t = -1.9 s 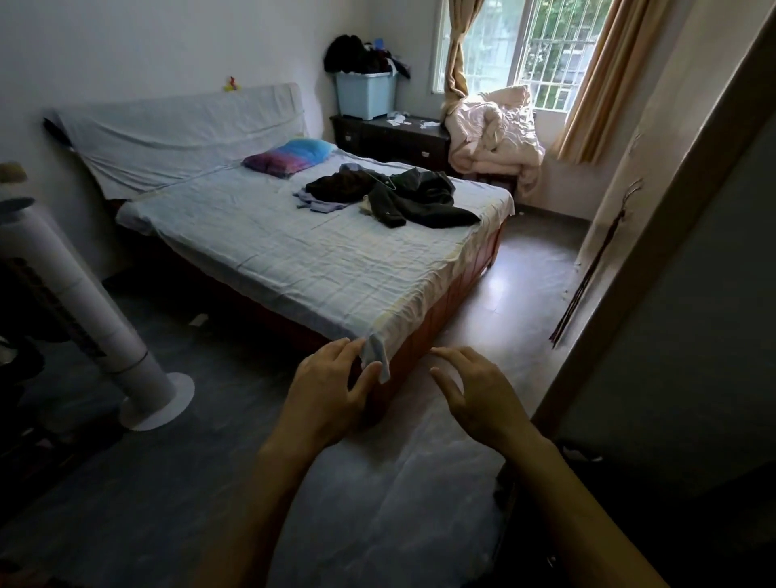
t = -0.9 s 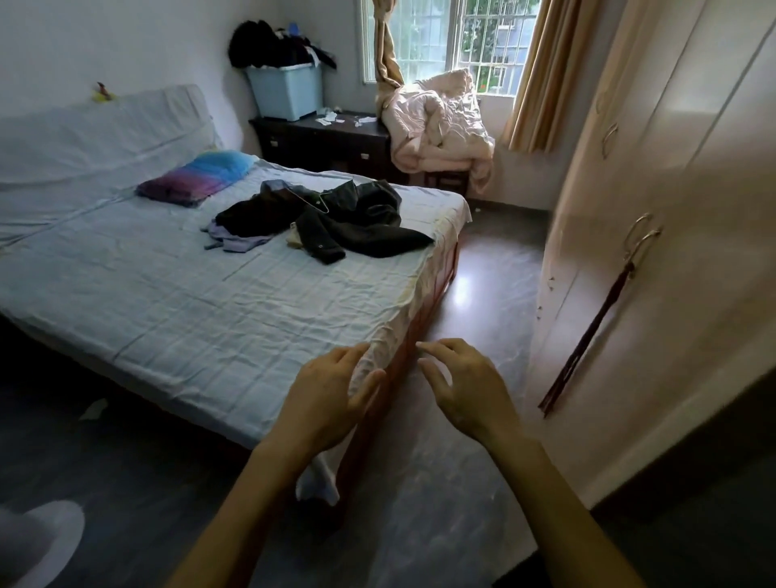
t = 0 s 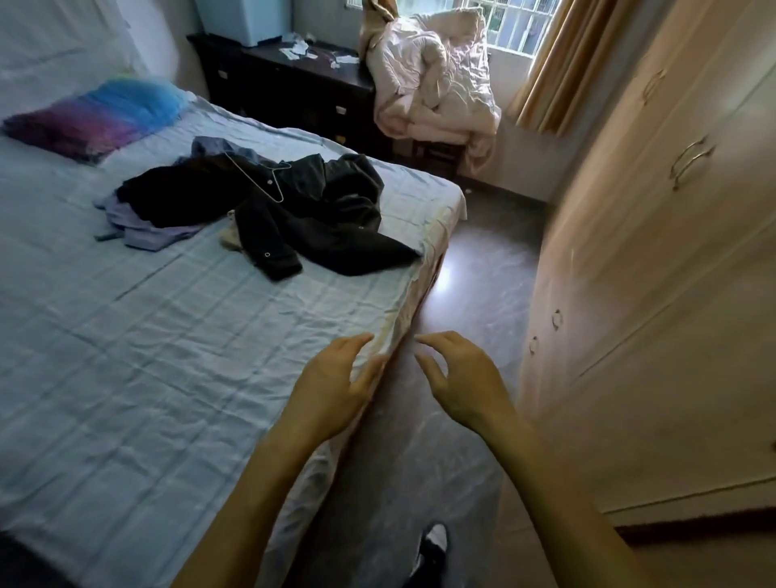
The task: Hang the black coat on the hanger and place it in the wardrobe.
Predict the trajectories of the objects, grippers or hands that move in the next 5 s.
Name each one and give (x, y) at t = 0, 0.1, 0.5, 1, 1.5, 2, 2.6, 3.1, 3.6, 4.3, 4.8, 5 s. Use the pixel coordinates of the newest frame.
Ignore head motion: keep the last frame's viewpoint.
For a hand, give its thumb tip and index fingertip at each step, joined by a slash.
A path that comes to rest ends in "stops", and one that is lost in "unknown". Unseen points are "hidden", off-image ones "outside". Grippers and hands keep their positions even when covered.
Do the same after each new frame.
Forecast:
teal wire hanger: (263, 179) (263, 179) (263, 179) (263, 179) (263, 179) (263, 179) (263, 179) (263, 179) (261, 176) (270, 153) (287, 165) (298, 160)
left hand: (383, 352)/(374, 330) (392, 328)/(384, 308) (452, 241)/(439, 232) (427, 183)/(415, 181) (383, 143)/(371, 146) (373, 132)/(361, 136) (336, 125)/(322, 128) (294, 160)/(286, 163) (281, 179)/(273, 179) (276, 161)/(266, 166) (280, 145)/(281, 151) (293, 143)/(293, 148)
right hand: (418, 351)/(416, 336) (422, 329)/(418, 316) (477, 237)/(471, 234) (446, 183)/(441, 181) (396, 140)/(390, 142) (378, 134)/(372, 137) (336, 126)/(330, 129) (294, 155)/(290, 160) (277, 183)/(282, 185) (298, 153)/(291, 151) (311, 148)/(313, 152) (298, 139)/(295, 141)

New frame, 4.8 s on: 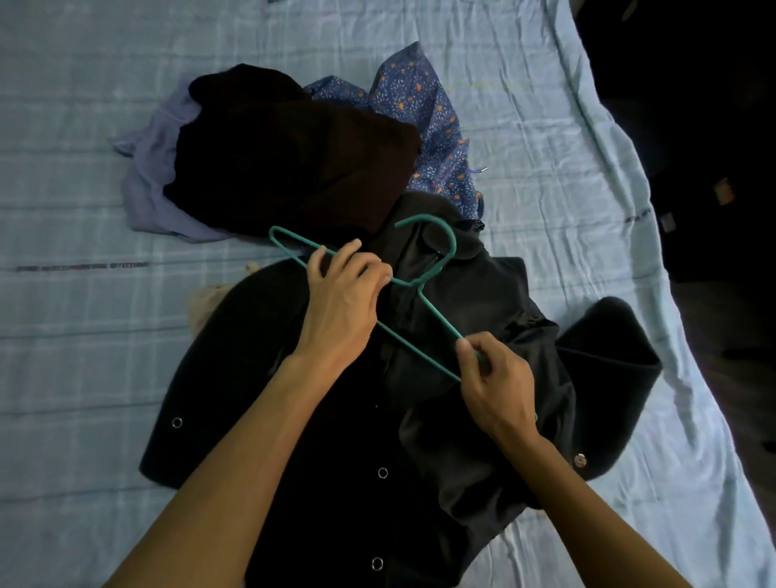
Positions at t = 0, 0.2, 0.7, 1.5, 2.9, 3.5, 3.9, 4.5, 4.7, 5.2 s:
black coat: (394, 394) (394, 394) (394, 394) (424, 428) hidden hidden hidden outside hidden hidden
teal wire hanger: (394, 297) (428, 310) (485, 302) (534, 349) outside outside outside hidden hidden hidden
left hand: (379, 275)/(386, 275) (415, 298)/(421, 293) (372, 312)/(345, 293) (315, 244)/(308, 266) unknown
right hand: (461, 341)/(458, 351) (430, 310)/(431, 297) (495, 284)/(482, 281) (547, 320)/(522, 345) unknown

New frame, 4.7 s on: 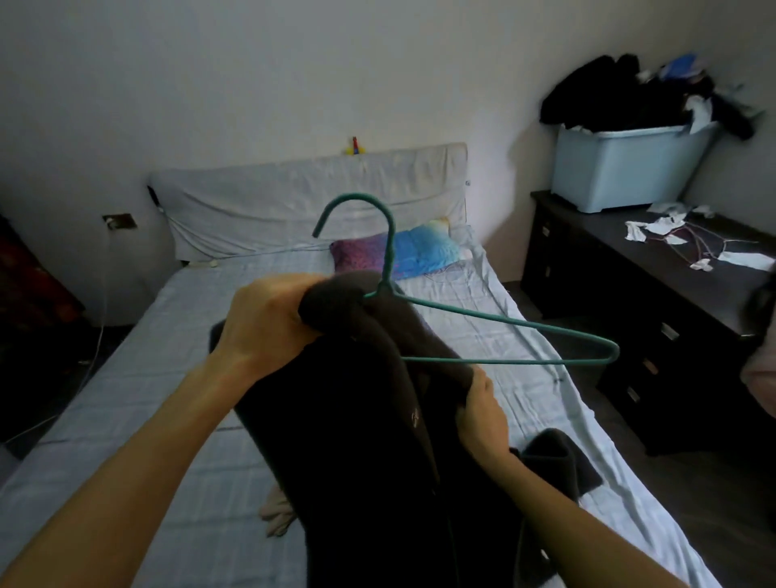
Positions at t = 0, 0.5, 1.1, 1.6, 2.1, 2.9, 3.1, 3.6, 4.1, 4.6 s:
black coat: (376, 449) (400, 383) (350, 335) (427, 169) (459, 231) outside hidden hidden hidden hidden
teal wire hanger: (394, 313) (347, 285) (338, 157) outside outside hidden hidden hidden hidden hidden
left hand: (327, 311)/(333, 283) (262, 300)/(272, 275) (263, 189)/(258, 201) (267, 10)/outside (408, 5)/(360, 4) unknown
right hand: (462, 403)/(467, 367) (513, 232)/(499, 214) (438, 191)/(442, 164) outside outside unknown

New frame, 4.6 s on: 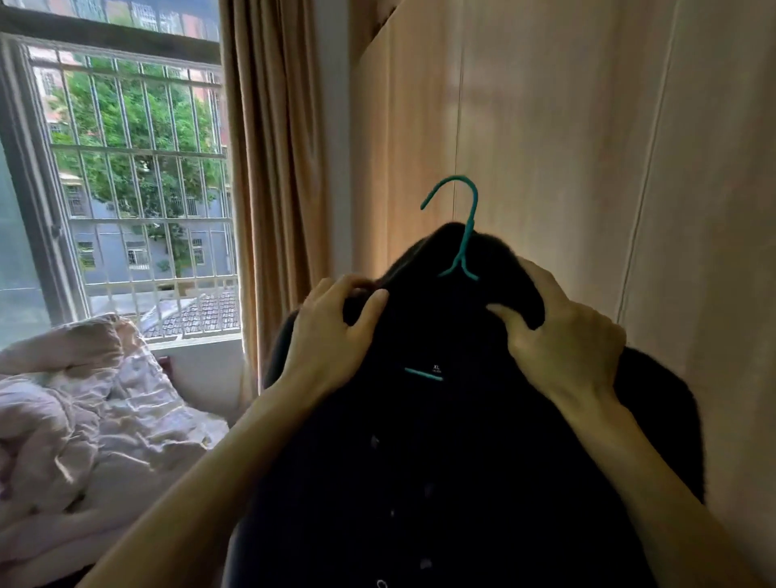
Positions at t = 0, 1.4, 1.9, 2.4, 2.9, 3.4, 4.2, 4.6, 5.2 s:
black coat: (449, 436) (391, 381) (345, 383) (307, 400) (250, 399) (221, 388) (238, 364) (278, 349) (329, 328)
teal wire hanger: (458, 269) (432, 331) (393, 349) (358, 362) (305, 343) (280, 319) (289, 308) (324, 289) (374, 279)
light wooden wardrobe door: (558, 194) (558, 194) (417, 307) (374, 298) (334, 297) (312, 293) (337, 270) stops
light wooden wardrobe door: (715, 255) (715, 255) (715, 255) (715, 255) (715, 255) (715, 255) (715, 255) (715, 255) (615, 274)
left hand: (383, 292)/(380, 288) (417, 338)/(422, 339) (430, 347)/(431, 354) (387, 352)/(385, 362) (334, 354)/(328, 346) (283, 342)/(285, 339) (321, 281)/(328, 280) (396, 273)/(405, 269) (449, 273)/(457, 268)
right hand: (492, 299)/(520, 253) (422, 346)/(454, 333) (370, 362)/(396, 350) (336, 374)/(359, 372) (284, 356)/(314, 354) (265, 339)/(281, 326) (274, 330)/(287, 316) (314, 308)/(330, 293) (362, 294)/(375, 279)

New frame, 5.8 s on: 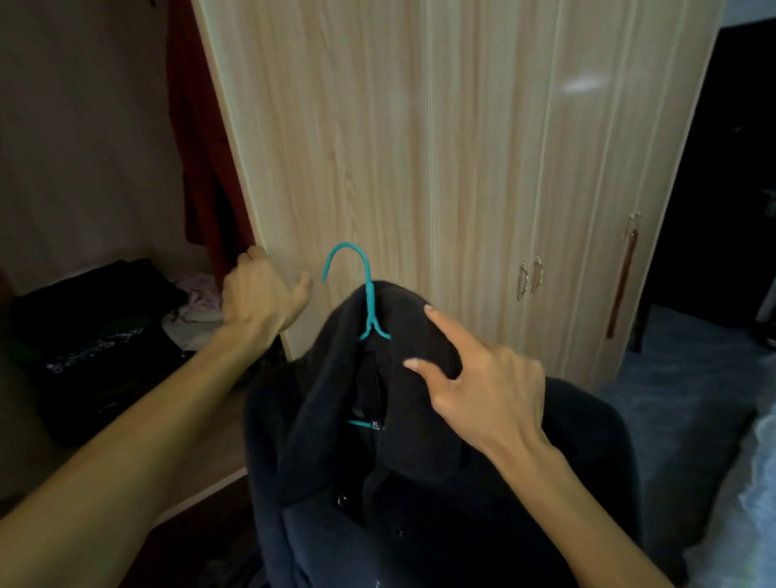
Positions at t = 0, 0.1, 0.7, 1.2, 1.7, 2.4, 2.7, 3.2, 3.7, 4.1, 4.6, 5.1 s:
black coat: (424, 479) (442, 491) (562, 508) (597, 486) (538, 394) (213, 207) (184, 97) (242, 76) (243, 9) outside outside outside
teal wire hanger: (371, 323) (401, 336) (699, 391) outside outside outside outside outside outside outside outside outside
light wooden wardrobe door: (333, 176) (340, 182) (454, 147) outside stops
left hand: (302, 271)/(258, 263) (316, 275)/(269, 264) (493, 292)/(460, 283) (538, 280)/(508, 252) (325, 147)/(285, 144) outside outside outside outside outside outside outside
right hand: (404, 365)/(428, 309) (433, 375)/(454, 319) (696, 435)/(687, 354) outside (726, 222)/(737, 112) outside outside outside outside outside outside outside

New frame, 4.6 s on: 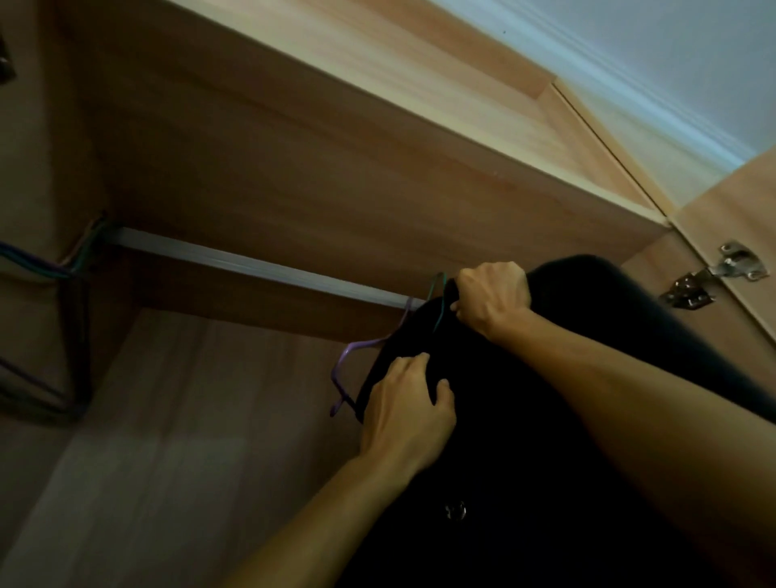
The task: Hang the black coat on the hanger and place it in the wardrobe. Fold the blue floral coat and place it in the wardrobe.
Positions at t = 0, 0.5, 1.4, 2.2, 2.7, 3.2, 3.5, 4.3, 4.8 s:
black coat: (558, 449) (542, 415) outside outside outside outside outside outside hidden
teal wire hanger: (440, 301) (433, 296) (411, 315) hidden hidden hidden hidden hidden hidden
left hand: (445, 371)/(433, 343) (451, 357)/(440, 327) (373, 464)/(368, 433) outside unknown
right hand: (457, 289)/(471, 298) (446, 307)/(455, 297) (388, 410)/(398, 382) outside unknown

